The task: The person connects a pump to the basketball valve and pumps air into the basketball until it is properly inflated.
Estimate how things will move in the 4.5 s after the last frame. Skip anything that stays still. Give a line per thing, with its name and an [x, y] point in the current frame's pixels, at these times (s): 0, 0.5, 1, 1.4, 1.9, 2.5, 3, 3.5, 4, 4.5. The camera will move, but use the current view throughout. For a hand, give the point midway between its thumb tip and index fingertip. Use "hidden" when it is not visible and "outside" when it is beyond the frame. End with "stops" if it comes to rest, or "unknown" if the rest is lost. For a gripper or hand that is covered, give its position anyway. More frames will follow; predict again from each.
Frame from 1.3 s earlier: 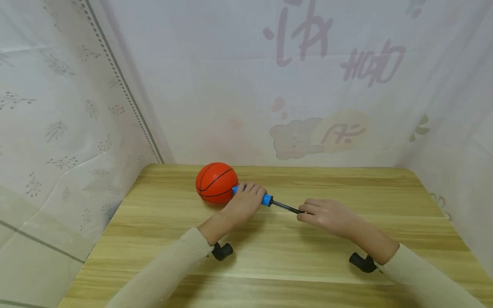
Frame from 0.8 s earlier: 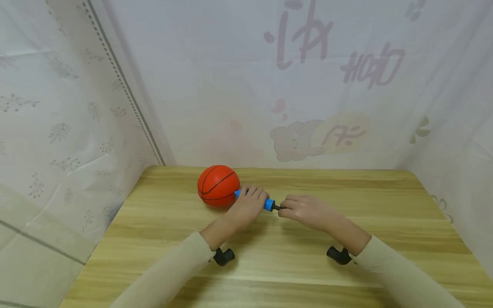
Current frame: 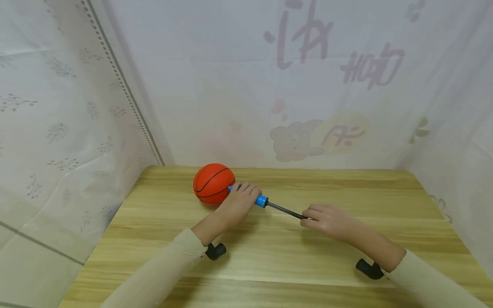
right hand: [296, 224] [294, 223] [280, 217] [281, 217] [305, 227] [291, 220] [275, 214] [280, 215] [301, 223] [296, 219]

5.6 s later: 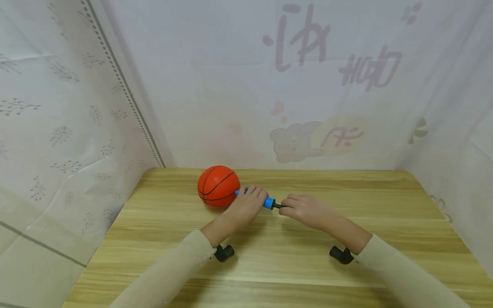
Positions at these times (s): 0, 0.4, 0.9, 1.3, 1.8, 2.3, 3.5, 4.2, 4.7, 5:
right hand: [278, 213] [296, 219] [298, 218] [285, 215] [276, 213] [288, 220] [281, 215] [276, 213] [298, 221] [303, 221]

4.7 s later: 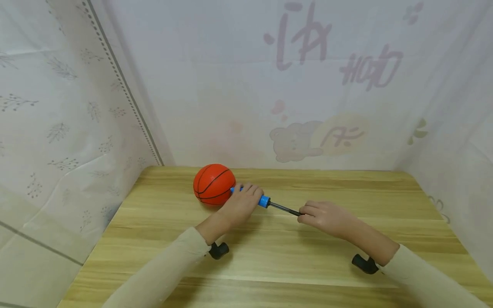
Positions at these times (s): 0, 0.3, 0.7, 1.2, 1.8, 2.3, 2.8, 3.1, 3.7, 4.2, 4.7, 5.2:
right hand: [297, 221] [302, 221] [290, 217] [275, 213] [275, 214] [294, 222] [302, 225] [293, 218] [274, 212] [286, 220] [304, 224] [293, 218]

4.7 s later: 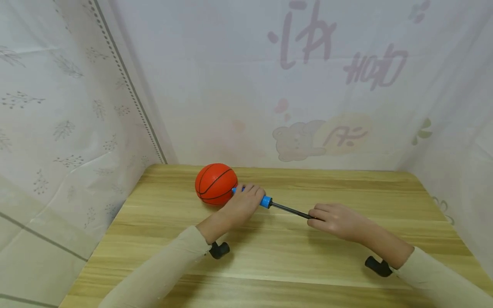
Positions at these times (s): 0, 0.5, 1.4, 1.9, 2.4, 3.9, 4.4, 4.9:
blue hand pump: [263, 201] [265, 200] [266, 203] [265, 201] [268, 201] [268, 194] [271, 193] [272, 194]
left hand: [254, 200] [256, 200] [258, 203] [255, 201] [258, 202] [266, 197] [246, 184] [231, 185]
right hand: [306, 224] [296, 217] [282, 215] [304, 221] [303, 219] [282, 203] [286, 203] [286, 204]

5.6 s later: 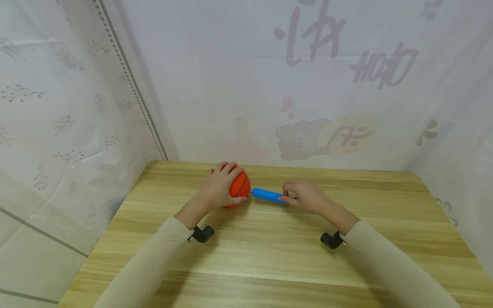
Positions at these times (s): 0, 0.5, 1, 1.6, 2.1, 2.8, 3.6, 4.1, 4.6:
right hand: [276, 202] [247, 196] [246, 196] [251, 197] [251, 197] [252, 198] [254, 200] stops

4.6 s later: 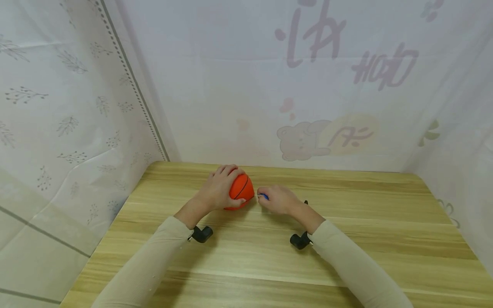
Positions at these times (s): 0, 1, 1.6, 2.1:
blue hand pump: [283, 204] [313, 200] [322, 202] [320, 203]
right hand: [257, 201] [285, 197] [296, 200] [295, 204]

